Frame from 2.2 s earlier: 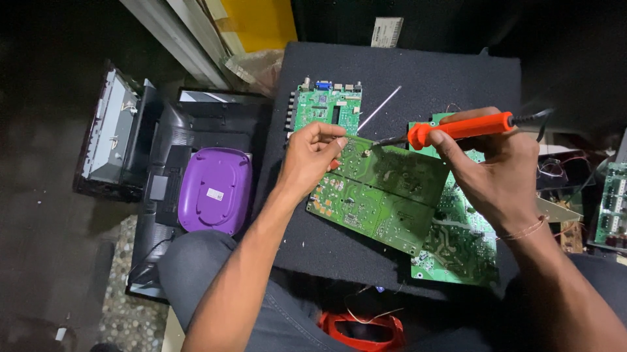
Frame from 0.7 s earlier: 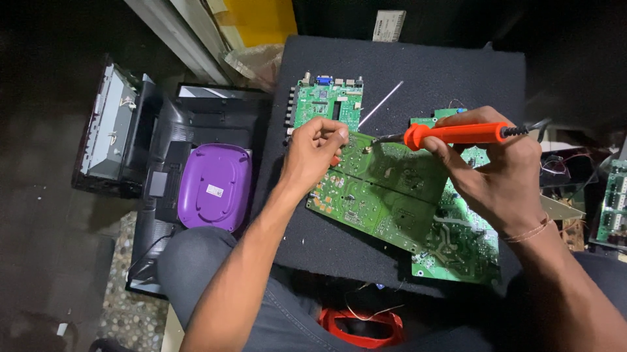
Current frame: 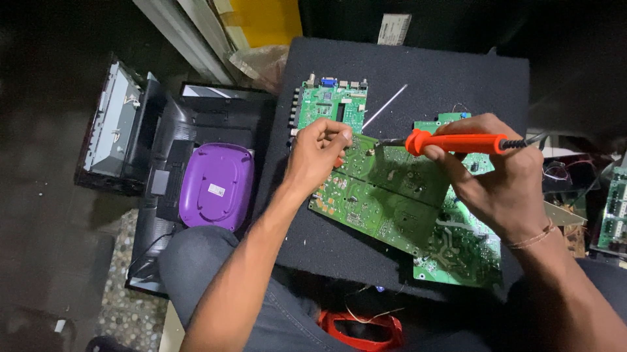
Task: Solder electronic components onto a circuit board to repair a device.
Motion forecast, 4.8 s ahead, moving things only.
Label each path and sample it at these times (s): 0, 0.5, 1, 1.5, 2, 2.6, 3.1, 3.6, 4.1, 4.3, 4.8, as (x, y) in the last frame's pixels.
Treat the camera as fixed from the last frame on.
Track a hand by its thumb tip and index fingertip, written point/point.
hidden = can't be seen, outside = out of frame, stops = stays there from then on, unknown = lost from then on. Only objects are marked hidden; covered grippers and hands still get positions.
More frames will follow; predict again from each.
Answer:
right hand: (427, 149)/(440, 135) (430, 153)/(441, 134) (431, 155)/(438, 138) (431, 160)/(441, 139) (431, 158)/(437, 141) (430, 163)/(434, 145) (428, 162)/(434, 145) (429, 163)/(433, 148) (432, 157)/(439, 141) (434, 164)/(433, 148) (435, 156)/(441, 139)

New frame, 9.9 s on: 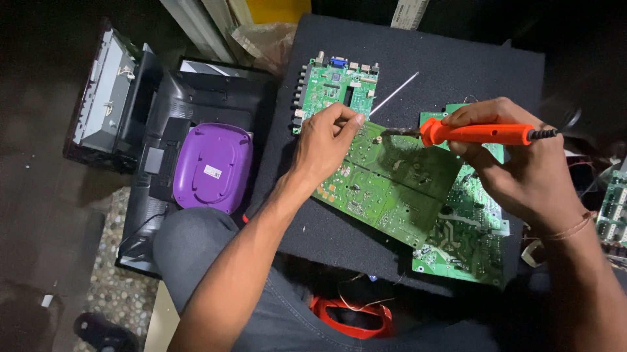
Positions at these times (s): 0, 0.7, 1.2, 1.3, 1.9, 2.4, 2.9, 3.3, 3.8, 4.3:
left hand: (361, 118)/(357, 127) (360, 119)/(355, 128) (359, 119)/(356, 128) (359, 120)/(355, 127) (359, 123)/(357, 125) (357, 120)/(358, 117) (356, 126)/(356, 123) (354, 120)/(354, 116) (357, 124)/(360, 114) (367, 121)/(367, 115)

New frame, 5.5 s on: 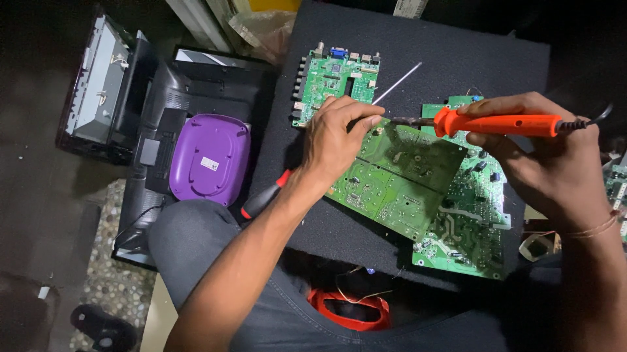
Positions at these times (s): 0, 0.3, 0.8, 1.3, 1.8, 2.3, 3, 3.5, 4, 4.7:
left hand: (378, 120)/(381, 111) (381, 123)/(386, 113) (376, 125)/(386, 116) (374, 127)/(385, 116) (374, 124)/(383, 111) (365, 118)/(384, 114) (369, 118)/(385, 114) (365, 122)/(383, 111) (376, 129)/(383, 119) (377, 125)/(378, 117)
right hand: (470, 134)/(474, 114) (471, 133)/(478, 116) (474, 135)/(476, 118) (468, 136)/(471, 117) (466, 135)/(468, 117) (461, 139)/(466, 118) stops

